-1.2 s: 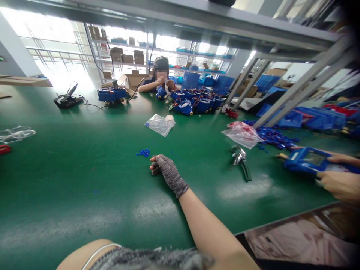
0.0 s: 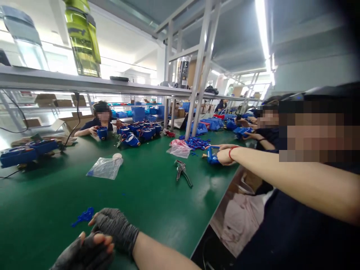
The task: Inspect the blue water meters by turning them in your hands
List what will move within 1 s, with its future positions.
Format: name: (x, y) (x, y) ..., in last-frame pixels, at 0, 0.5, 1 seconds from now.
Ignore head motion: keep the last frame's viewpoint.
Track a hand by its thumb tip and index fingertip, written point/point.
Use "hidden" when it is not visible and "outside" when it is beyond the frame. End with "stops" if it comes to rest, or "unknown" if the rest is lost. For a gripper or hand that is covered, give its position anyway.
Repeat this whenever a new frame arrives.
right hand: (94, 213)/(89, 225) (81, 252)/(78, 241) (81, 243)/(80, 239)

